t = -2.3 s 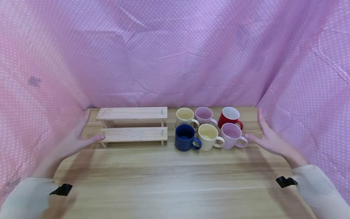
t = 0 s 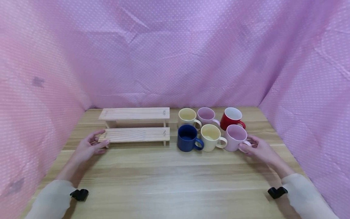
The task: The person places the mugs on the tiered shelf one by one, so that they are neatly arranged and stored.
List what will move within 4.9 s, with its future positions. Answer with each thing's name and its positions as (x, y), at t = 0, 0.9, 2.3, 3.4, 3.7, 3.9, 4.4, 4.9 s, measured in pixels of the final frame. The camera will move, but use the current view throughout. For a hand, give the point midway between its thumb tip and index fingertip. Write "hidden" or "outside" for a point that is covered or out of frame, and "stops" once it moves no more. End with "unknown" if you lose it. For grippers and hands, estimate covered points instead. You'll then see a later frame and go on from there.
pink mug: (235, 138) (235, 138) (227, 114) (160, 96) (134, 95) (123, 98) (107, 104) (107, 105)
right hand: (242, 142) (244, 147) (243, 122) (172, 100) (144, 98) (130, 98) (112, 104) (111, 107)

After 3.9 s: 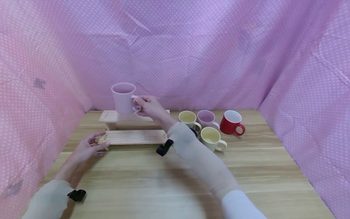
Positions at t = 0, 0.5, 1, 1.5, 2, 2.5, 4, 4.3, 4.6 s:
pink mug: (124, 99) (109, 105) stops
right hand: (131, 99) (113, 105) (112, 108) (112, 108) (114, 104) (120, 108) (229, 142) (226, 144) (224, 144)

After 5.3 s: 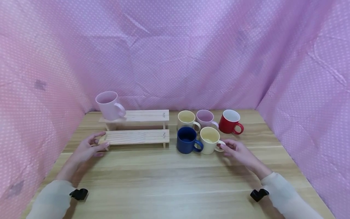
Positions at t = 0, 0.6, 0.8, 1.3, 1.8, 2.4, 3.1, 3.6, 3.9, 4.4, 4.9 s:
pale yellow mug: (209, 141) (209, 141) (209, 141) (209, 141) (209, 140) (209, 140) (209, 125) (206, 116) (201, 113) (191, 108) (175, 102)
right hand: (220, 146) (220, 146) (219, 146) (219, 146) (219, 146) (218, 145) (221, 132) (219, 123) (213, 119) (205, 112) (188, 105)

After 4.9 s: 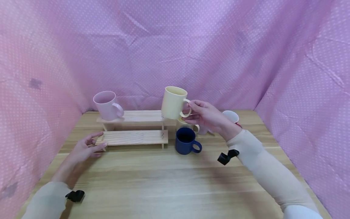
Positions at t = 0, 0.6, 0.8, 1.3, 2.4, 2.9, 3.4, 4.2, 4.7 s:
pale yellow mug: (174, 103) (157, 101) (152, 101) (139, 102) (133, 105) stops
right hand: (187, 106) (166, 103) (161, 103) (147, 105) (140, 110) (142, 111) (142, 112) (151, 121) (180, 127)

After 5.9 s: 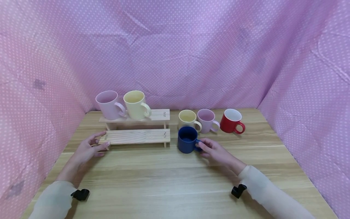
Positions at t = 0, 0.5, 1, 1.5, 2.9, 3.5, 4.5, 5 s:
dark blue mug: (188, 140) (187, 139) (187, 140) (187, 140) (186, 136) (175, 115) (161, 105) (157, 106)
right hand: (197, 145) (197, 145) (196, 145) (196, 145) (195, 140) (185, 119) (168, 107) (167, 106)

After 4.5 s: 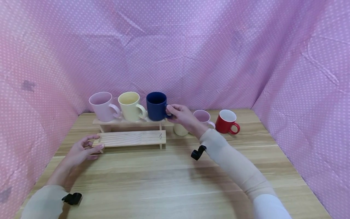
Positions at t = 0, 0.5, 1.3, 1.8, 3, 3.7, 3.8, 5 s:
right hand: (164, 108) (163, 107) (161, 109) (164, 110) (218, 103) (241, 117) (241, 118) (234, 123)

